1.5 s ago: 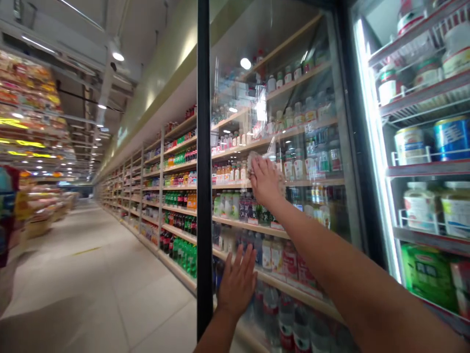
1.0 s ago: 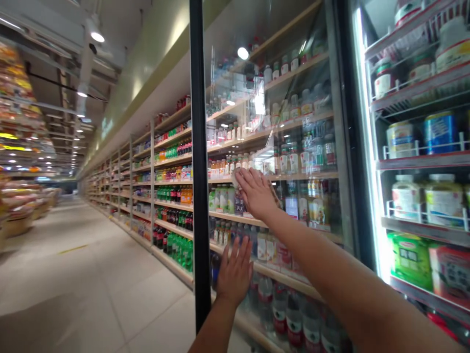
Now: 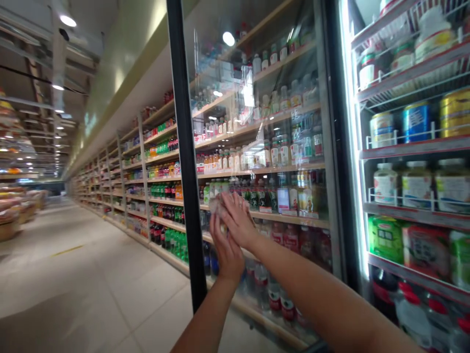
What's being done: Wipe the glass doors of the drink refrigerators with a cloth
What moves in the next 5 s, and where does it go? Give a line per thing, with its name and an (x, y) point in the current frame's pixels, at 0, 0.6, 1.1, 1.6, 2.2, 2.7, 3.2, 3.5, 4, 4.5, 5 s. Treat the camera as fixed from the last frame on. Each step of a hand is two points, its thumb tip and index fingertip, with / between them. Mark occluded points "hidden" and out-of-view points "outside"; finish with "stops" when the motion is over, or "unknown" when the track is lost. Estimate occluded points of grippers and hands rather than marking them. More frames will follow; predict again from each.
whitish patterned cleaning cloth: (222, 206) (242, 238) (238, 261) (254, 236) (233, 267) (250, 253) (249, 258) (228, 245) (247, 237) (251, 237) (247, 245)
left hand: (230, 235)/(219, 217) (248, 252)/(250, 233) (244, 270)/(246, 250) (259, 249)/(261, 231) (240, 274)/(241, 255) (255, 260)/(259, 244) (252, 266)/(255, 251) (239, 259)/(237, 240) (256, 250)/(255, 232) (258, 251)/(259, 233) (254, 255)/(255, 237)
right hand: (221, 213)/(221, 193) (275, 228)/(278, 212) (275, 229)/(279, 212) (273, 227)/(277, 211) (271, 225)/(273, 209) (273, 225)/(275, 209) (274, 227)/(277, 211) stops

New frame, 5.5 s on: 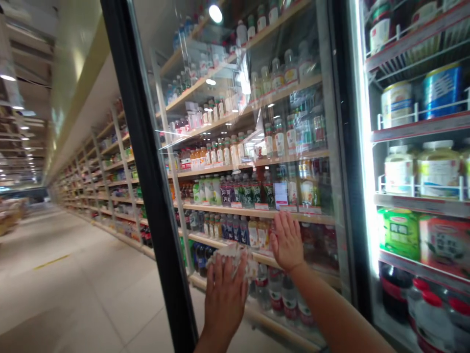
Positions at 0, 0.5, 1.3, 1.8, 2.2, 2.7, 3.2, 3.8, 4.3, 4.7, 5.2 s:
whitish patterned cleaning cloth: (234, 264) (248, 265) (234, 250) (243, 257) (226, 238) (228, 240) (235, 253) (239, 267) (247, 265) (254, 273) (247, 273)
left hand: (246, 270)/(242, 247) (258, 276)/(259, 254) (247, 266)/(244, 243) (251, 273)/(252, 249) (243, 259)/(241, 237) (242, 261)/(241, 238) (242, 269)/(244, 246) (244, 280)/(249, 256) (247, 279)/(253, 255) (252, 280)/(258, 256) (246, 283)/(252, 259)

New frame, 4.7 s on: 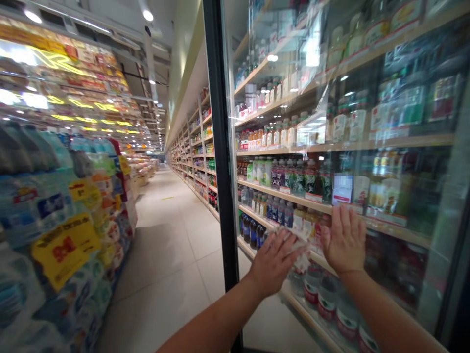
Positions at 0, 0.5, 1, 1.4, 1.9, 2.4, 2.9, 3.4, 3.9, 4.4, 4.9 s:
whitish patterned cleaning cloth: (293, 249) (286, 247) (286, 245) (266, 212) (266, 223) (272, 238) (287, 258) (286, 246) (269, 240) (294, 218) (346, 202)
left hand: (290, 254)/(300, 236) (283, 254)/(293, 236) (281, 253)/(291, 236) (273, 232)/(277, 211) (270, 237)/(276, 218) (273, 248)/(282, 231) (285, 263)/(298, 251) (281, 252)/(297, 245) (272, 257)/(285, 243) (286, 238)/(291, 216) (278, 219)/(274, 199)
right hand: (322, 227)/(336, 209) (322, 227)/(335, 208) (322, 227)/(336, 209) (322, 227)/(334, 209) (323, 227)/(333, 209) (323, 228)/(333, 210) (323, 227)/(334, 209) (323, 227)/(334, 209) (324, 225)/(335, 207) (291, 234)/(286, 211) (336, 218)/(333, 198)

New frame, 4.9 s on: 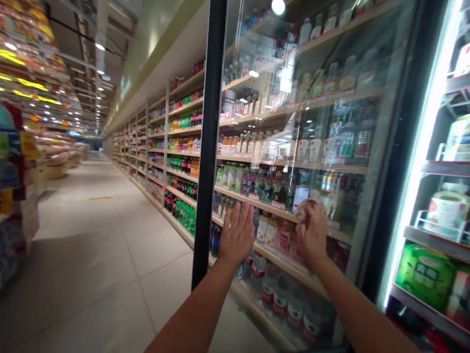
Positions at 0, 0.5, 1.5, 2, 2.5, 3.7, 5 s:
whitish patterned cleaning cloth: (308, 211) (309, 200) (310, 205) (354, 199) (351, 181) (348, 236) hidden
right hand: (300, 224)/(300, 207) (289, 217)/(292, 198) (302, 213)/(305, 195) (339, 200)/(346, 186) (335, 181)/(349, 170) (322, 233)/(340, 221) unknown

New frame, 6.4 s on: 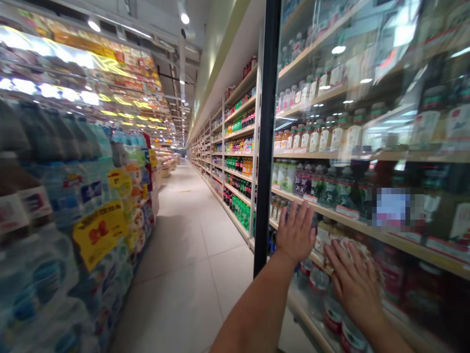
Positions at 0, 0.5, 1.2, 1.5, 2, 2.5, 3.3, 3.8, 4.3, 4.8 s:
whitish patterned cleaning cloth: (354, 262) (340, 271) (375, 219) (429, 241) (397, 277) (356, 284) (461, 287) (362, 241) (348, 226) (406, 208)
left hand: (312, 229)/(311, 208) (310, 218)/(311, 199) (312, 229)/(312, 207) (315, 234)/(314, 209) (320, 241)/(318, 212) (321, 244)/(320, 215) (299, 273)/(295, 248) (299, 274)/(295, 250) (304, 265)/(303, 240) (308, 223)/(302, 197)
right hand: (335, 269)/(327, 248) (332, 280)/(316, 264) (350, 231)/(353, 208) (390, 252)/(406, 226) (376, 287)/(378, 255) (344, 299)/(339, 265) (410, 281)/(441, 255) (340, 249)/(342, 219) (335, 240)/(316, 217) (370, 222)/(379, 191)

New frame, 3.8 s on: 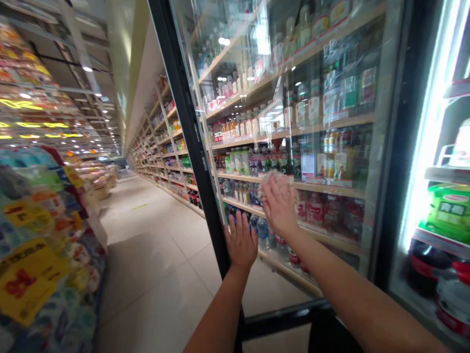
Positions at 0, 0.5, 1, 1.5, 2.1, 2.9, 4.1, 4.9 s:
whitish patterned cleaning cloth: (278, 190) (269, 184) (294, 163) (263, 177) (296, 156) (278, 131) (280, 138) (310, 166)
left hand: (251, 228)/(245, 213) (251, 220)/(246, 203) (247, 191)/(238, 173) (246, 190)/(238, 172) (246, 190)/(238, 172) (244, 146)/(241, 123) (243, 160)/(244, 139) (250, 192)/(253, 173)
right hand: (269, 200)/(264, 180) (264, 196)/(249, 184) (280, 177)/(280, 156) (256, 187)/(247, 170) (285, 165)/(286, 146) (271, 143)/(265, 124) (273, 148)/(266, 128) (294, 176)/(299, 156)

